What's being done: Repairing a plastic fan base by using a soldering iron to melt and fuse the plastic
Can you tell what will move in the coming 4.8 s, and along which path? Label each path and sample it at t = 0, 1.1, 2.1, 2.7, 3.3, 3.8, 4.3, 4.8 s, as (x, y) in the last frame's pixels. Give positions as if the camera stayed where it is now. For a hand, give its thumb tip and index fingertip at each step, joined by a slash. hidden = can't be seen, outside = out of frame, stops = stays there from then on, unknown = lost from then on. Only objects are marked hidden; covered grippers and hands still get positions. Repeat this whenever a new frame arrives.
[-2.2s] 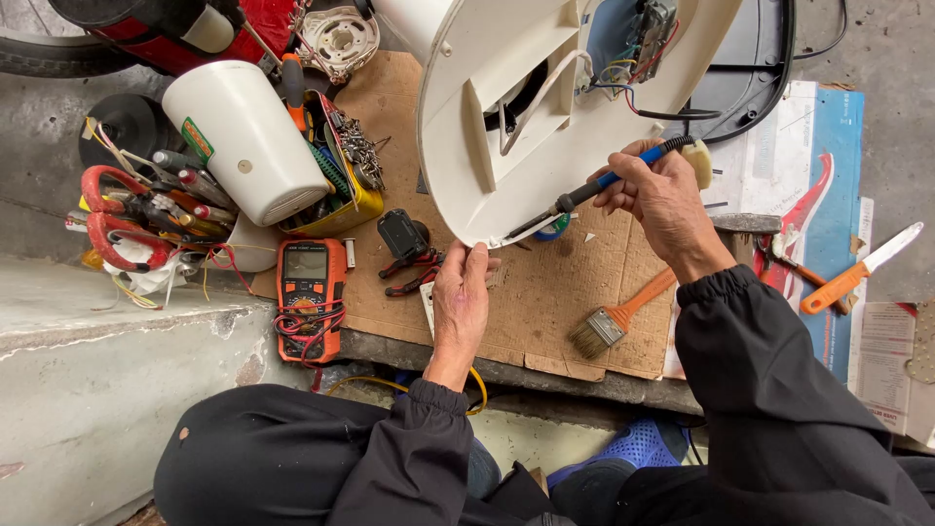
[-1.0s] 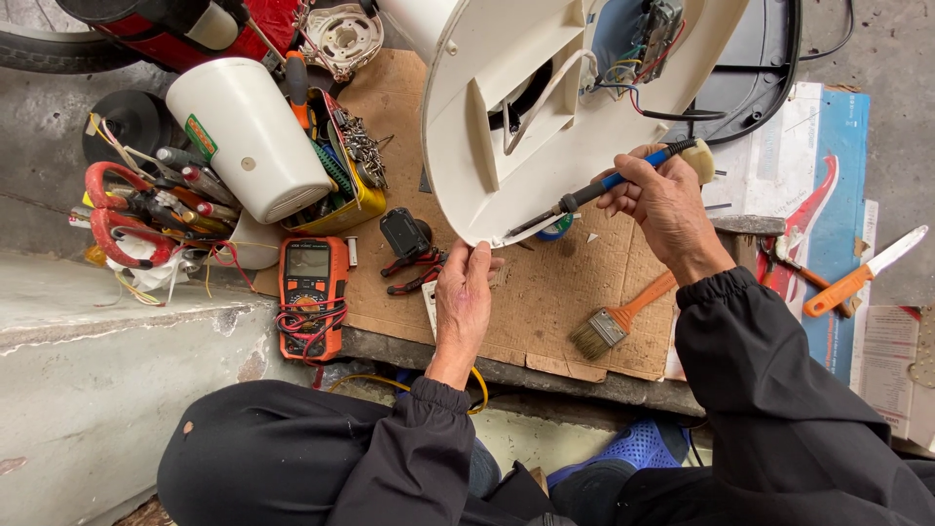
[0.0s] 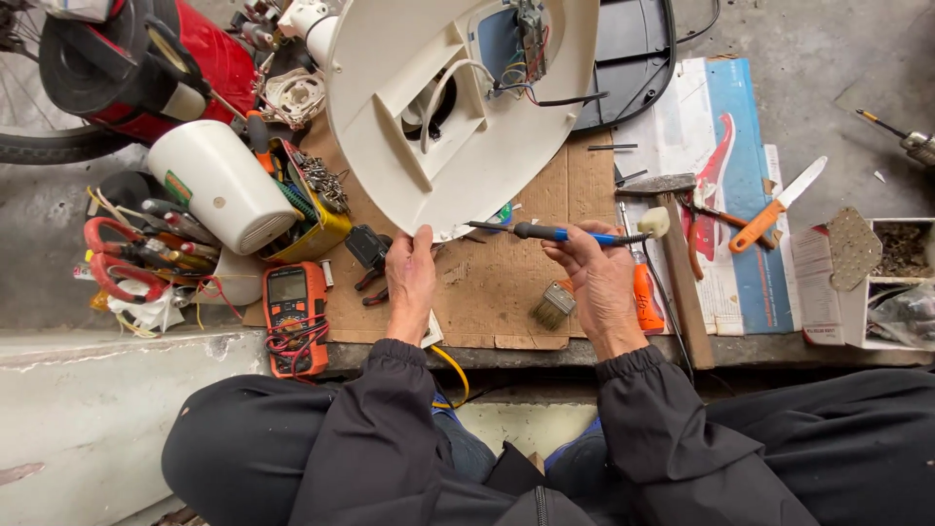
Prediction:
blue-handled soldering iron: (552, 234) (537, 240) (643, 199) (647, 208) (656, 220) stops
small white plastic sliver: hidden hidden hidden hidden hidden hidden (508, 219) (533, 220)
left hand: (425, 232)/(421, 229) (423, 226)/(423, 220) (495, 270)/(499, 266) (524, 224)/(514, 192) (520, 239)/(518, 217) (511, 237)/(507, 213) (507, 229)/(495, 221) (535, 236)/(532, 240)
right hand: (572, 228)/(584, 224) (555, 242)/(568, 236) (675, 194)/(686, 205) (662, 210)/(674, 215) (678, 222)/(687, 228) stops

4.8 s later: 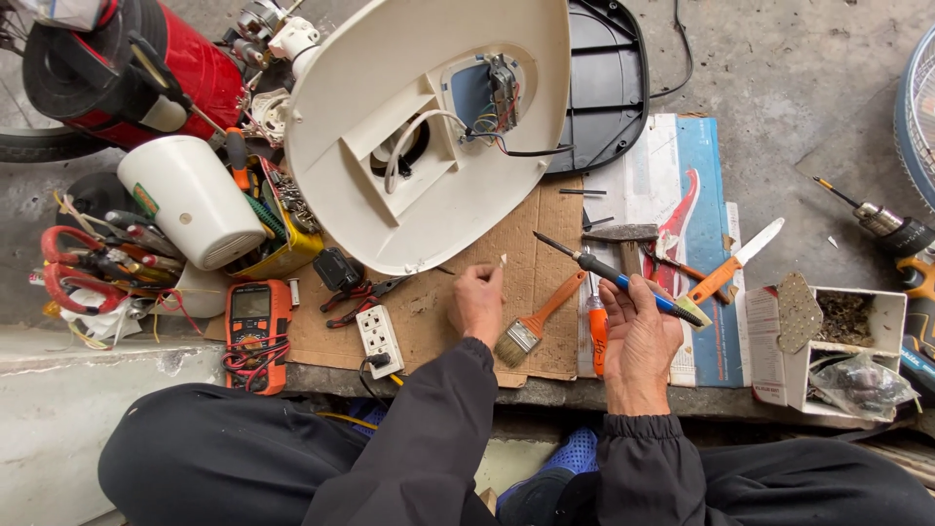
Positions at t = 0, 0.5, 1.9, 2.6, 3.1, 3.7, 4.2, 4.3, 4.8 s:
blue-handled soldering iron: (611, 275) (597, 280) (598, 269) (596, 284) (526, 277) (500, 256) (492, 253) stops
small white plastic sliver: (503, 259) (504, 284) (504, 284) (508, 285) (473, 303) (462, 324) stops
left hand: (504, 275)/(502, 278) (479, 255)/(462, 257) (450, 239)/(473, 246) (511, 291)/(501, 293) (476, 313)/(471, 311) (462, 332)/(463, 321) stops
right hand: (630, 279)/(639, 285) (618, 283)/(627, 290) (623, 274)/(631, 280) (616, 287)/(624, 291) (543, 272)/(552, 271) (513, 249)/(532, 239) (505, 242)/(521, 238) (508, 239)/(524, 236) (512, 235)/(526, 233)

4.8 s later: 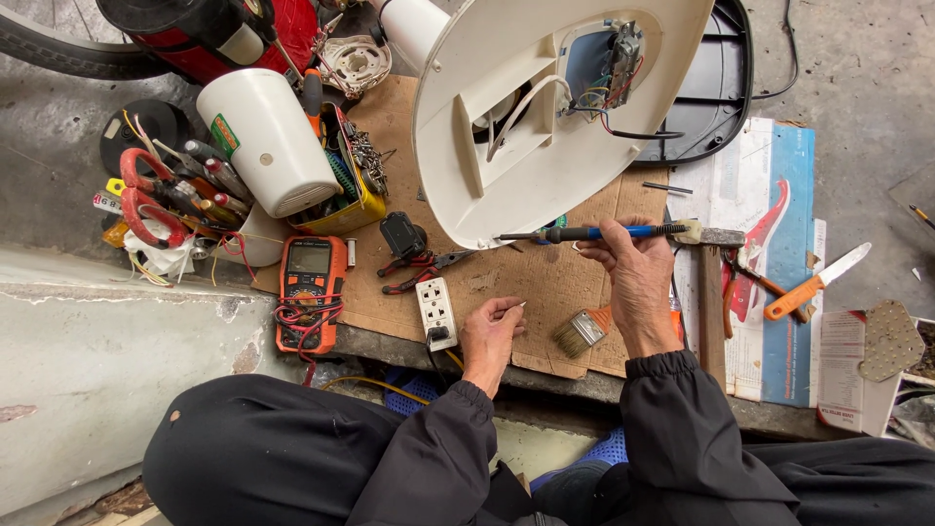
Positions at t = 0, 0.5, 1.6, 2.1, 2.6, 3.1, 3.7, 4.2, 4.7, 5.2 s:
blue-handled soldering iron: (583, 234) (584, 216) (585, 206) (583, 206) (587, 206) (586, 205) (583, 205) (582, 202) (580, 196) (580, 193)
small white plastic sliver: (522, 304) (521, 304) (523, 303) (523, 303) (501, 272) (495, 252) (504, 258) stops
left hand: (521, 311)/(520, 302) (522, 309)/(519, 301) (523, 309)/(520, 301) (523, 309)/(521, 301) (499, 279)/(497, 272) (494, 256)/(482, 243) (499, 267)/(480, 241) stops
right hand: (605, 222)/(618, 222) (605, 196)/(610, 199) (606, 180)/(615, 188) (603, 181)/(612, 188) (610, 182)/(618, 189) (606, 183)/(615, 189) (605, 181)/(613, 187) (602, 176)/(613, 183) (599, 171)/(608, 168) (601, 166)/(610, 166)

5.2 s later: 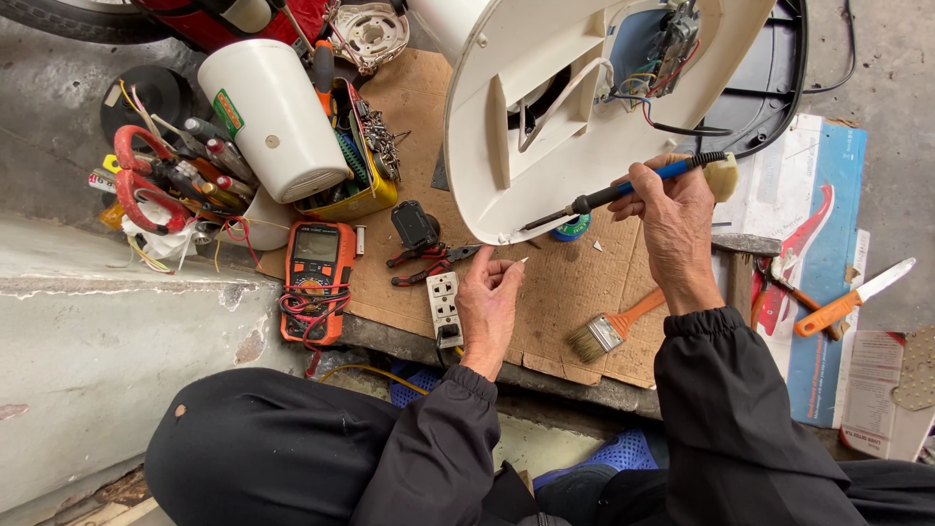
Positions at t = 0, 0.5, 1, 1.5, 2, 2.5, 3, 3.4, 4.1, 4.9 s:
blue-handled soldering iron: (609, 194) (609, 196) (612, 197) (610, 198) (613, 265) (614, 251) (637, 258) (647, 261) (637, 259) (633, 250)
small white plastic sliver: (523, 260) (524, 260) (525, 260) (525, 260) (526, 265) (527, 267) (518, 242) stops
left hand: (518, 267)/(494, 237) (519, 268)/(493, 237) (520, 267)/(493, 236) (522, 268)/(495, 237) (521, 271)/(494, 238) (523, 273)/(493, 240) (520, 248)/(486, 223) (519, 242)/(507, 241) (518, 252)/(517, 244) (513, 246)/(517, 240)
right hand: (636, 167)/(646, 166) (636, 171)/(646, 169) (639, 171)/(648, 171) (636, 175)/(646, 172) (639, 268)/(649, 263) (638, 247)/(647, 245) (667, 256)/(674, 255) (675, 259)/(680, 260) (660, 258)/(668, 257) (658, 248)/(666, 248)

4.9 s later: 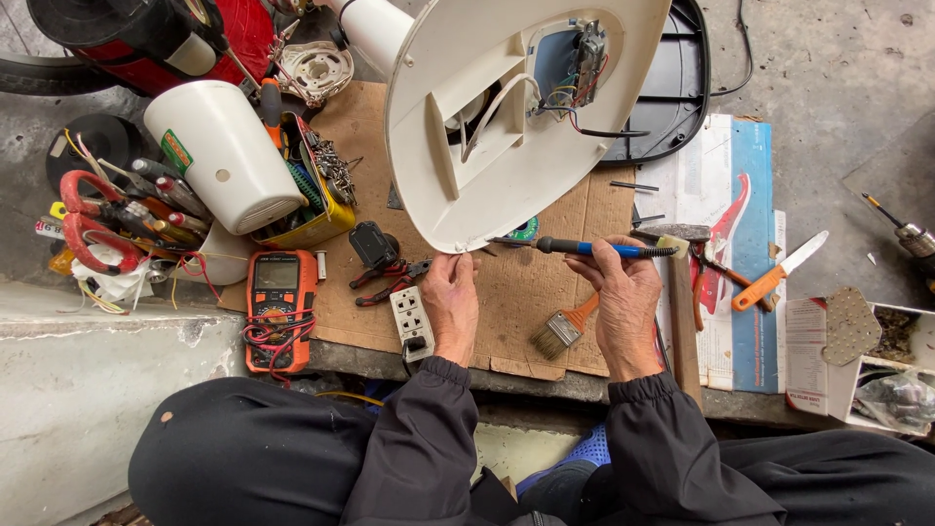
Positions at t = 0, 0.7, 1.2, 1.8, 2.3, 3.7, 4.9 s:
left hand: (466, 255)/(470, 249) (470, 251)/(469, 249) (472, 247)/(464, 249) (471, 251)/(462, 255) (476, 238)/(456, 240) (472, 248)/(460, 259) (472, 240)/(455, 255)

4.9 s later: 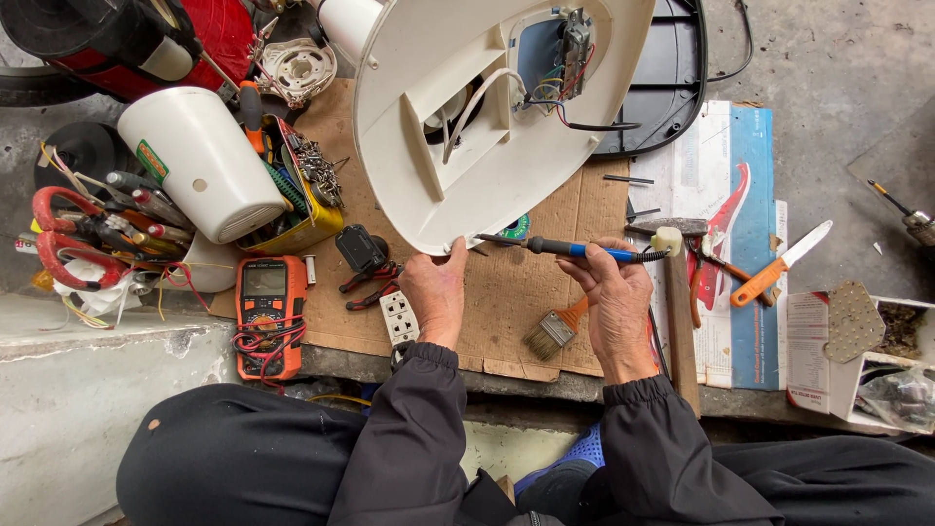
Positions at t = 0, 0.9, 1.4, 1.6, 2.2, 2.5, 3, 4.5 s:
right hand: (591, 247)/(598, 243) (586, 246)/(594, 244) (594, 243)/(603, 242) (588, 239)/(596, 238) (588, 228)/(596, 228) stops

